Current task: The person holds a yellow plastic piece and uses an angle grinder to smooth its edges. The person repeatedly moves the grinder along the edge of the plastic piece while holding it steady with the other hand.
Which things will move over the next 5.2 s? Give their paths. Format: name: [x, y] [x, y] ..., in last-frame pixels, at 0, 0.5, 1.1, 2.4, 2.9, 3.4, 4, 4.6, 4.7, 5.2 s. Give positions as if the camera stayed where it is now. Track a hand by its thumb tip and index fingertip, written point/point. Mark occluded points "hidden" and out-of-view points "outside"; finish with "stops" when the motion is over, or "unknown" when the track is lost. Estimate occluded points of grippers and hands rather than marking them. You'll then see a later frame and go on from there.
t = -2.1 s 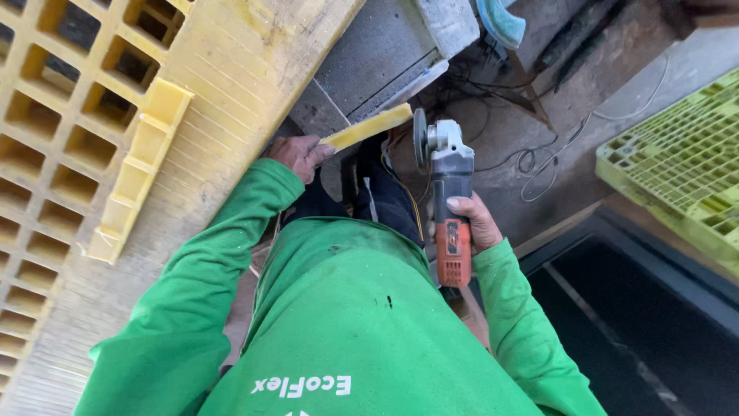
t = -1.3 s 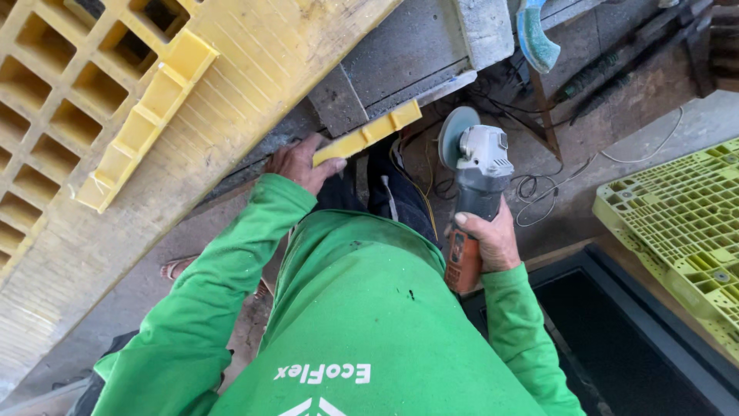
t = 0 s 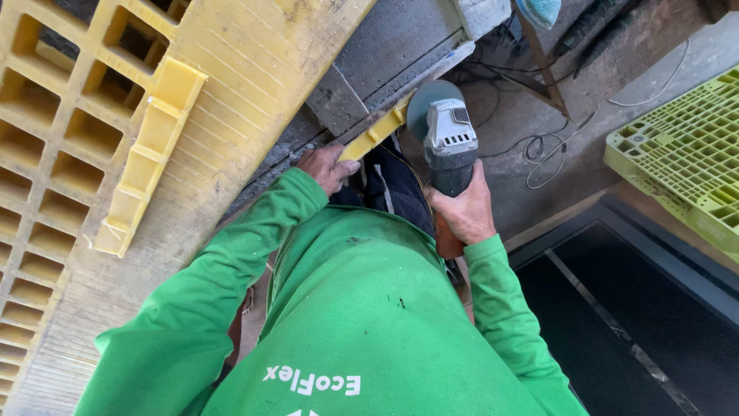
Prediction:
angle grinder: [450, 157] [452, 156] [452, 160] [450, 163] [451, 162] [429, 173] [435, 178] [442, 178] [452, 174] [448, 159]
yellow ribbed plastic strip: [376, 131] [377, 132] [378, 130] [381, 124] [380, 124] [381, 126] [388, 134] [389, 132] [395, 126] [400, 97]
left hand: [356, 164]/[344, 167] [357, 163]/[344, 166] [358, 162]/[347, 165] [358, 160]/[348, 163] [358, 160]/[348, 162] [363, 158]/[352, 164] [369, 165]/[365, 163] [369, 165]/[365, 165] [365, 150]/[362, 151] [368, 137]/[367, 141]
right hand: [429, 190]/[453, 160] [430, 187]/[455, 159] [430, 191]/[455, 162] [429, 193]/[458, 162] [428, 192]/[458, 165] [410, 202]/[439, 176] [415, 209]/[443, 181] [421, 210]/[447, 185] [425, 200]/[451, 173] [424, 195]/[449, 172]

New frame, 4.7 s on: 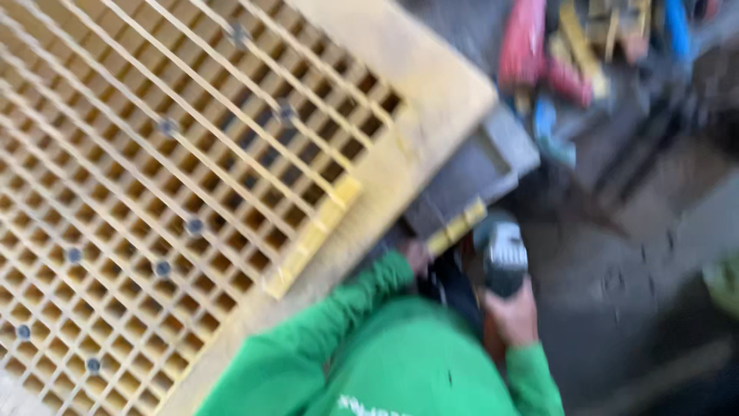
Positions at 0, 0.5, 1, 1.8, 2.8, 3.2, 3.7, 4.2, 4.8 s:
angle grinder: [505, 265] [500, 252] [503, 256] [507, 255] [493, 254] [497, 254] [508, 248] [488, 263] [492, 253]
yellow ribbed plastic strip: [454, 229] [457, 207] [458, 217] [459, 220] [453, 224] [453, 226] [451, 225] stops
right hand: [482, 286]/[504, 265] [481, 280]/[503, 264] [482, 281]/[507, 262] [484, 278]/[511, 262] [476, 279]/[505, 259] [478, 282]/[504, 263] [489, 274]/[520, 260] [479, 290]/[505, 262] [482, 280]/[510, 253]

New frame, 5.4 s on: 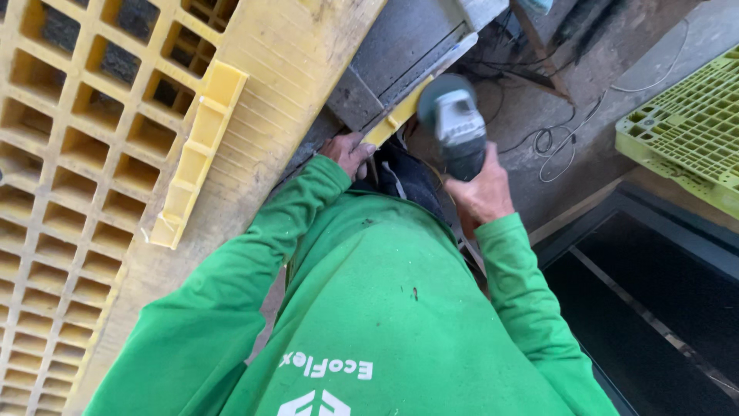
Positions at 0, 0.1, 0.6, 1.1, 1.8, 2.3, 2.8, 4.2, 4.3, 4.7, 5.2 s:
angle grinder: [461, 141] [464, 140] [495, 137] [465, 152] [451, 140] [470, 144] [488, 147] [422, 150] stops
yellow ribbed plastic strip: [396, 116] [395, 114] [378, 125] [400, 105] [413, 92] [393, 136] [437, 112] [394, 97] stops
left hand: [370, 146]/[365, 154] [369, 148]/[364, 156] [358, 158]/[359, 154] [363, 142]/[364, 146] [389, 138]/[384, 139] [396, 151]/[390, 145] [391, 152]/[391, 148] [360, 134]/[359, 138] stops
right hand: [448, 179]/[473, 150] [447, 179]/[474, 153] [467, 169]/[492, 142] [444, 187]/[468, 150] [414, 173]/[450, 138] [360, 162]/[387, 136] [391, 161]/[418, 143] [403, 183]/[428, 159] stops

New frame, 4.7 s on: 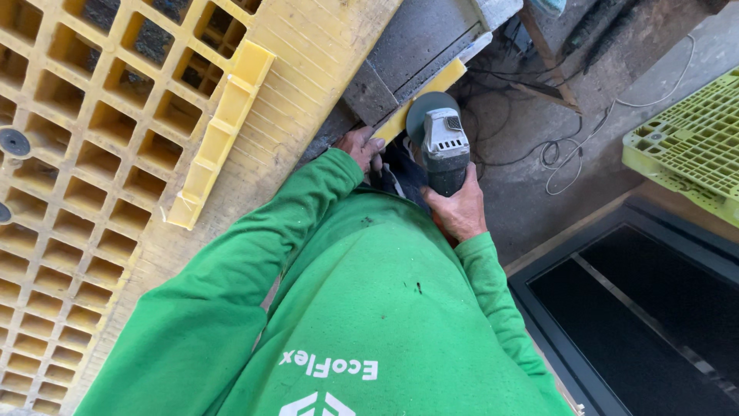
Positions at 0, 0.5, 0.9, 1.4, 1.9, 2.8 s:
angle grinder: [446, 157] [447, 157] [449, 157] [459, 150] [451, 152] [459, 141]
right hand: [424, 189]/[452, 165] [424, 189]/[453, 166] [427, 189]/[456, 166] [437, 182]/[466, 160] [433, 185]/[461, 161] [439, 173]/[470, 148]

